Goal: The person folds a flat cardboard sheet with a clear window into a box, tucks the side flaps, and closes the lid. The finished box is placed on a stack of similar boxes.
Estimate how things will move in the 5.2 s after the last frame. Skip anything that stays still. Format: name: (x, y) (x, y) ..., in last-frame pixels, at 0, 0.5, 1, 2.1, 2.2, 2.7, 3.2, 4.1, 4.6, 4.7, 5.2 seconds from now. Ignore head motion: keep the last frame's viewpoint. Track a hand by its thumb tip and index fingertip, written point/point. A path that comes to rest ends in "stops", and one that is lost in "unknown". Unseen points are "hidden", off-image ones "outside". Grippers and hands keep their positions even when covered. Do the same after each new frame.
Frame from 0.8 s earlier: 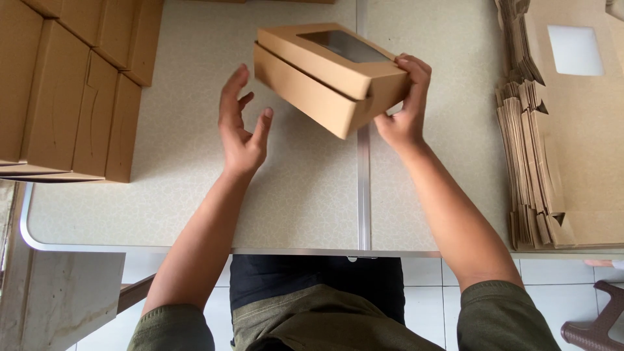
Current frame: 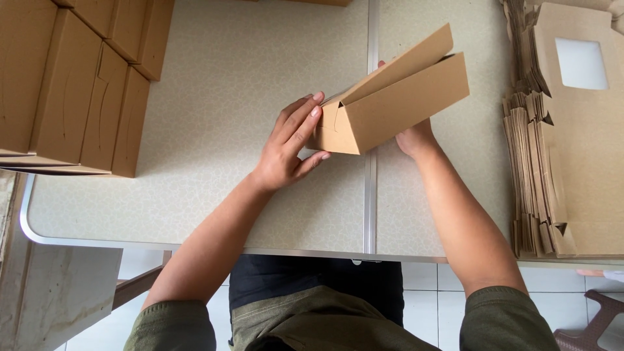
brown cardboard box with clear window: (382, 100) (356, 113) (347, 112) (342, 86) (342, 86) (335, 82) (326, 76) (321, 72) (333, 71) (336, 70) (326, 92)
left hand: (332, 156)/(321, 108) (306, 153)/(284, 86) (303, 168)/(288, 95) (300, 134)/(291, 94) (300, 130)/(292, 93) (293, 125)/(294, 98) (288, 118)/(289, 100) (286, 114)/(284, 100) (291, 114)/(290, 112) (293, 117)/(292, 109) (268, 107)/(274, 85)
right hand: (390, 122)/(406, 82) (382, 143)/(442, 74) (377, 141)/(424, 94) (380, 132)/(420, 82) (385, 123)/(405, 105) (392, 113)/(393, 124) (388, 111)/(375, 119) (359, 128)/(360, 119) (354, 124)/(389, 78) (363, 119)/(406, 69) (366, 124)/(393, 77)

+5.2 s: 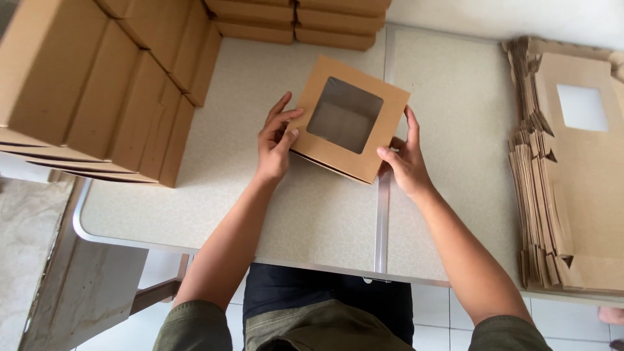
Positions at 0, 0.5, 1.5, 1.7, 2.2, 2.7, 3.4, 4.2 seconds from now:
brown cardboard box with clear window: (346, 119) (238, 37) outside outside outside outside hidden hidden
left hand: (295, 129)/(302, 111) (254, 117)/(271, 117) (276, 114)/(289, 106) (278, 113)/(292, 108) (267, 111)/(272, 122) (285, 113)/(291, 110) (288, 98)/(293, 99) (298, 106)/(304, 105)
right hand: (381, 148)/(406, 108) (299, 102)/(347, 23) outside outside (59, 78)/outside (400, 137)/(407, 115) (555, 173)/(568, 173) (568, 178)/(569, 183)

